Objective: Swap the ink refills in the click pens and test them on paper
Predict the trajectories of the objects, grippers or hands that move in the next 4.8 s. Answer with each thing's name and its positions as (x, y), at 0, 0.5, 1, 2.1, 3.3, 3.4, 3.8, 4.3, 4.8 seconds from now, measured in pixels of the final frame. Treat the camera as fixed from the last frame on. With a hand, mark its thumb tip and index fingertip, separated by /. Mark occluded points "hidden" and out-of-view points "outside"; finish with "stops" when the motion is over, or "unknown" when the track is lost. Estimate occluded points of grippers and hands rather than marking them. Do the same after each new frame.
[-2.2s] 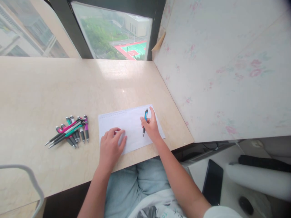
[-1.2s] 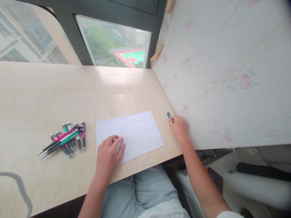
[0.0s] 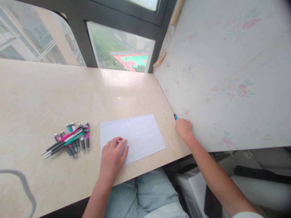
green click pen barrel: (70, 140) (70, 140) (70, 140) (75, 138) (131, 148) (130, 148) (129, 148) (129, 147) (134, 147)
left hand: (126, 146)/(126, 142) (125, 147)/(126, 143) (126, 149)/(127, 145) (73, 145)/(75, 140) (127, 151)/(128, 145) (127, 151)/(127, 145) (126, 149)/(127, 147) (125, 147)/(126, 147) (133, 151)/(132, 147)
right hand: (180, 123)/(178, 125) (178, 123)/(177, 125) (142, 141)/(142, 145) (150, 139)/(149, 143) (149, 136)/(142, 140) (149, 137)/(142, 140) (147, 137)/(140, 143) (146, 141)/(138, 146) (149, 133)/(146, 135)

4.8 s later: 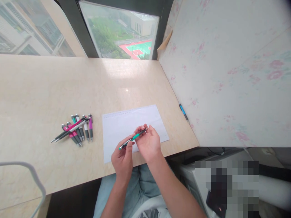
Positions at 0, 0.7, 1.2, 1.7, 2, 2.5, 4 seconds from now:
green click pen barrel: (133, 139) (130, 140) (126, 139) stops
left hand: (132, 143)/(131, 139) (128, 141)/(128, 137) (121, 138)/(125, 138) (123, 139)/(125, 137) stops
right hand: (149, 124)/(146, 126) (147, 127)/(139, 134) (142, 134)/(134, 138) (143, 133)/(144, 140) (143, 135)/(142, 135) (144, 133)/(144, 140) (144, 133)/(145, 142)

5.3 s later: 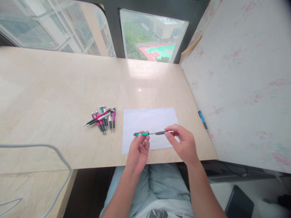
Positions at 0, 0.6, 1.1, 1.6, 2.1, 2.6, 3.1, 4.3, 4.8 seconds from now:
green click pen barrel: (142, 134) (140, 134) (138, 132) (139, 131) (139, 131) (139, 131) (140, 133) (132, 133) (132, 132)
black pen grip section: (161, 133) (167, 126) (163, 125) (161, 122) (160, 119) stops
small metal spring: hidden hidden hidden hidden hidden hidden (158, 135) (156, 121) (156, 122)
left hand: (141, 135)/(142, 133) (139, 134)/(140, 132) (139, 133)/(139, 130) (141, 133)/(140, 130) (141, 131)/(141, 129) (141, 132)/(141, 130) (144, 134)/(142, 132) (137, 132)/(135, 131) (137, 133)/(135, 131)
right hand: (167, 134)/(165, 132) (173, 131)/(172, 127) (168, 128)/(166, 127) (163, 126)/(164, 127) (161, 123)/(162, 123) (161, 131)/(158, 128) (158, 136)/(155, 136) (158, 122)/(155, 123) (161, 125)/(157, 121)

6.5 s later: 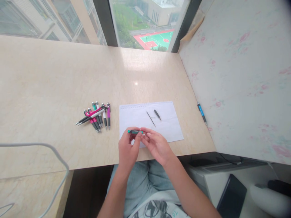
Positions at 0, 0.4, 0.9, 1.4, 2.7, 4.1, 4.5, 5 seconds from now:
green click pen barrel: (135, 132) (131, 131) (131, 131) (131, 131) (133, 131) (139, 119) (139, 116) (141, 120)
small white click mechanism piece: hidden hidden hidden (149, 129) (146, 119) stops
left hand: (142, 134)/(140, 131) (137, 131)/(135, 129) (136, 132)/(136, 129) (135, 132)/(135, 130) (140, 133)/(139, 131) (142, 122)/(140, 115) (141, 118)/(140, 111) (155, 147)/(157, 149)
right hand: (147, 134)/(143, 130) (149, 133)/(147, 128) (155, 131)/(150, 129) (151, 130)/(149, 131) (143, 138)/(140, 137) (153, 138)/(149, 137) (156, 138)/(151, 138) (158, 141)/(159, 150)

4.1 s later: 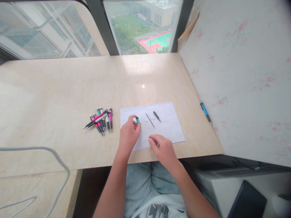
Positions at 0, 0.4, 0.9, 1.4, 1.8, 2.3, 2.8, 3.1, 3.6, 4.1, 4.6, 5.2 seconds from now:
green click pen barrel: (138, 121) (139, 118) (139, 122) (139, 122) (139, 122) (139, 120) (134, 120) (130, 131) (129, 131) (126, 132) (130, 133) (133, 133)
small white click mechanism piece: (146, 121) (146, 121) (146, 121) (146, 121) (146, 121) (146, 121) (146, 121) (146, 121) (146, 121) (138, 132) (139, 134) hidden
left hand: (141, 125)/(139, 118) (141, 120)/(139, 114) (153, 149)/(156, 151) (152, 148)/(155, 150) (152, 149)/(153, 150) (140, 122)/(136, 118) (137, 124)/(133, 114) (130, 131)/(132, 125) (130, 131)/(132, 130) (127, 131)/(127, 131) (132, 133)/(134, 132) (134, 133)/(137, 132)
right hand: (151, 140)/(148, 139) (154, 140)/(150, 140) (157, 143)/(159, 152) (156, 143)/(159, 152) (158, 144)/(160, 153) (159, 144)/(163, 153) (159, 145)/(162, 154) (153, 128)/(150, 126) (147, 121)/(147, 122) (141, 133)/(139, 133) (144, 136)/(140, 136) (143, 136)/(141, 137)

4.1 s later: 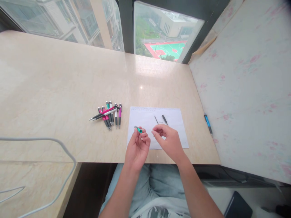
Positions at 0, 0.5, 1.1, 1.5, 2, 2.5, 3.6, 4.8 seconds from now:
green click pen barrel: (139, 130) (144, 131) (146, 132) (144, 131) (142, 130) (143, 130) (146, 132) (150, 133)
thin ink refill: (157, 121) (157, 121) (157, 121) (157, 121) (158, 123) (153, 130) (161, 137) (164, 138)
left hand: (138, 129)/(140, 129) (145, 131)/(146, 131) (147, 132)/(148, 131) (144, 131)/(146, 130) (145, 130)/(145, 129) (145, 130)/(145, 128) (149, 133)/(150, 131) (152, 134)/(152, 133)
right hand: (155, 133)/(152, 132) (158, 136)/(154, 136) (156, 136)/(154, 137) (163, 133)/(161, 133) (162, 130)/(159, 127) (161, 135)/(158, 134) (169, 140)/(167, 142) (165, 139)/(166, 144)

